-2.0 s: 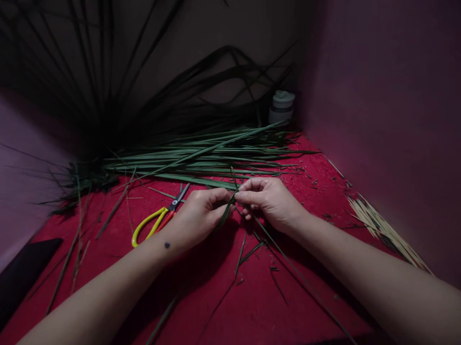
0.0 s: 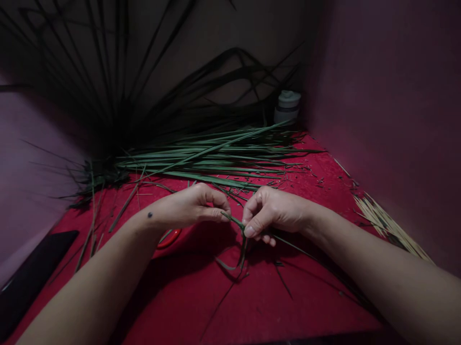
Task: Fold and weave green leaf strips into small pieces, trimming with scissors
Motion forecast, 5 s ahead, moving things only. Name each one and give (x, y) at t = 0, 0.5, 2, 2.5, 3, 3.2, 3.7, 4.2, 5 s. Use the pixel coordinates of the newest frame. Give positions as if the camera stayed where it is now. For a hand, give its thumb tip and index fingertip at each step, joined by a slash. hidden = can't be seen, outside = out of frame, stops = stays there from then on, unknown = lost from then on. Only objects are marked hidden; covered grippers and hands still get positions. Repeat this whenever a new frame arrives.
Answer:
woven green leaf piece with long stem: (242, 227) (241, 208) (239, 202) (239, 199) (239, 200) (238, 202) (237, 202) (239, 196) (240, 183)
left hand: (231, 218)/(229, 224) (211, 175)/(219, 173) (236, 205)/(239, 192) (236, 198)/(235, 183) (236, 205)/(239, 192) (233, 209)/(244, 191) (234, 199)/(230, 190) (227, 201)/(234, 202) (216, 197)/(231, 179)
right hand: (246, 235)/(248, 232) (242, 214)/(246, 211) (243, 217)/(247, 215) (241, 210)/(244, 208) (242, 211)/(243, 208) (243, 216)/(245, 214) (240, 215)/(242, 213) (241, 203)/(245, 202) (246, 185)/(245, 186)

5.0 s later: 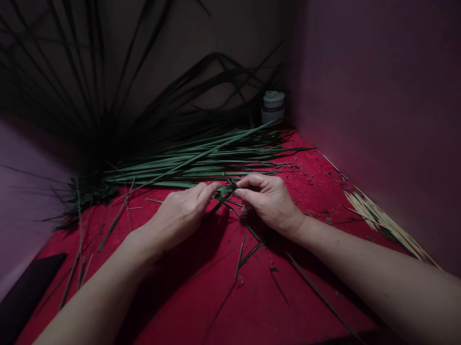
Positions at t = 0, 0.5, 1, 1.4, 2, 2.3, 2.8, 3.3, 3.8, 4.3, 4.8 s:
woven green leaf piece with long stem: (229, 190) (225, 200) (226, 200) (224, 197) (226, 199) (227, 198) (228, 197) (223, 199) (222, 197) (217, 200) (217, 207)
left hand: (206, 205)/(221, 185) (223, 202)/(228, 193) (220, 203)/(229, 196) (220, 197)/(226, 191) (220, 203)/(226, 196) (220, 201)/(228, 197) (223, 199)/(228, 198) (217, 195)/(223, 194) (221, 196)/(219, 191) (218, 196)/(212, 188) (214, 203)/(218, 182)
right hand: (234, 191)/(233, 192) (225, 208)/(230, 210) (227, 209)/(229, 208) (225, 206)/(230, 206) (224, 205)/(230, 208) (224, 203)/(231, 207) (225, 203)/(233, 207) (225, 207)/(230, 209) (227, 205)/(227, 208) (218, 215)/(223, 217) (221, 218)/(224, 217)

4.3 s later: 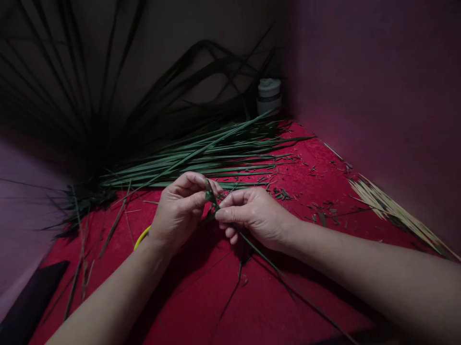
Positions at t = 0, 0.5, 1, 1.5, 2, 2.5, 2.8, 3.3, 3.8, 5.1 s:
woven green leaf piece with long stem: (212, 198) (213, 206) (214, 210) (216, 210) (219, 199) (219, 201) (221, 201) (224, 201) (223, 200) (227, 202)
left hand: (214, 195)/(206, 186) (210, 202)/(213, 180) (208, 197)/(218, 184) (213, 206)/(220, 185) (212, 208)/(211, 212) (207, 215)/(216, 205) (218, 207)/(223, 203) (217, 209)/(226, 203) (217, 208)/(222, 205) (226, 206)/(222, 212)
right hand: (214, 215)/(220, 216) (218, 218)/(222, 216) (219, 222)/(223, 218) (220, 224)/(225, 220) (222, 210)/(227, 206) (222, 207)/(227, 206) (222, 207)/(227, 205) (227, 211)/(230, 203) (227, 206)/(230, 202) (225, 191)/(228, 207)

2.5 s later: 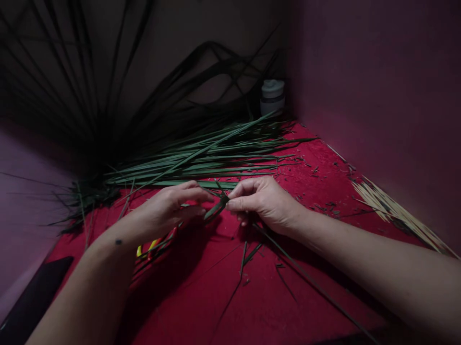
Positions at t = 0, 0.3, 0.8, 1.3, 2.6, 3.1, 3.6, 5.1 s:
woven green leaf piece with long stem: (223, 200) (224, 200) (227, 200) (225, 199) (230, 201) (235, 201) stops
left hand: (210, 213)/(219, 204) (221, 206)/(226, 202) (219, 208)/(229, 202) (220, 207)/(225, 204) (229, 205)/(225, 211) (234, 208)/(235, 213) (231, 207)/(230, 214) (229, 209)/(235, 219)
right hand: (225, 206)/(230, 205) (225, 205)/(230, 204) (230, 210)/(232, 202) (229, 205)/(232, 201) (228, 190)/(231, 206) (231, 194)/(237, 202) (230, 187)/(232, 204) (231, 195)/(237, 206)

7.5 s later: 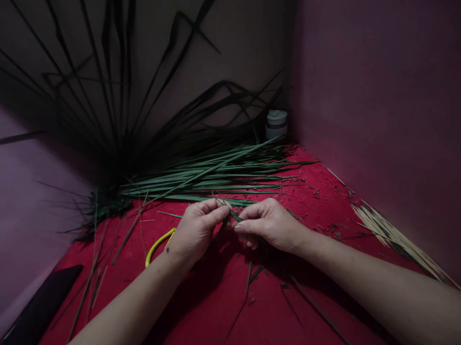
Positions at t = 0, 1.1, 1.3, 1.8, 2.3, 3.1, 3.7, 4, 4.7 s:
woven green leaf piece with long stem: (236, 218) (235, 221) (235, 222) (237, 224) (236, 224) (235, 225) (235, 220) (244, 204) (252, 204)
left hand: (231, 209)/(233, 212) (232, 210)/(228, 207) (232, 211)/(227, 208) (231, 210)/(230, 207) (227, 209)/(228, 214) (235, 208)/(233, 217) (225, 201)/(231, 204) (236, 223)/(231, 234) (238, 221)/(230, 236)
right hand: (233, 227)/(241, 238) (232, 223)/(238, 233) (232, 224)/(239, 234) (235, 226)/(241, 237) (234, 226)/(240, 235) (234, 226)/(237, 236) (237, 214)/(242, 223) (247, 197)/(249, 202) (247, 198)/(252, 205)

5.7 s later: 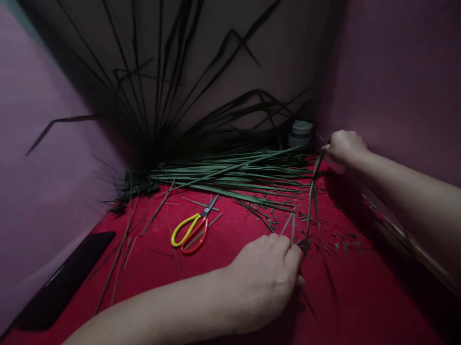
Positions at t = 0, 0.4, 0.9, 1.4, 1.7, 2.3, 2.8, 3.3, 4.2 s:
woven green leaf piece with long stem: (312, 178) (322, 171) stops
long flat green leaf strip: (230, 167) (230, 167) (230, 172) (233, 155) (259, 195) (257, 213) (255, 212) (255, 214) (250, 216)
left hand: (304, 281)/(299, 267) (226, 193)/(230, 192) (200, 185)/(203, 187) (216, 187)/(216, 192) (261, 218)/(261, 225) (258, 220)/(262, 229) (259, 223)/(258, 231) (258, 221)/(261, 223) (251, 217)/(250, 222)

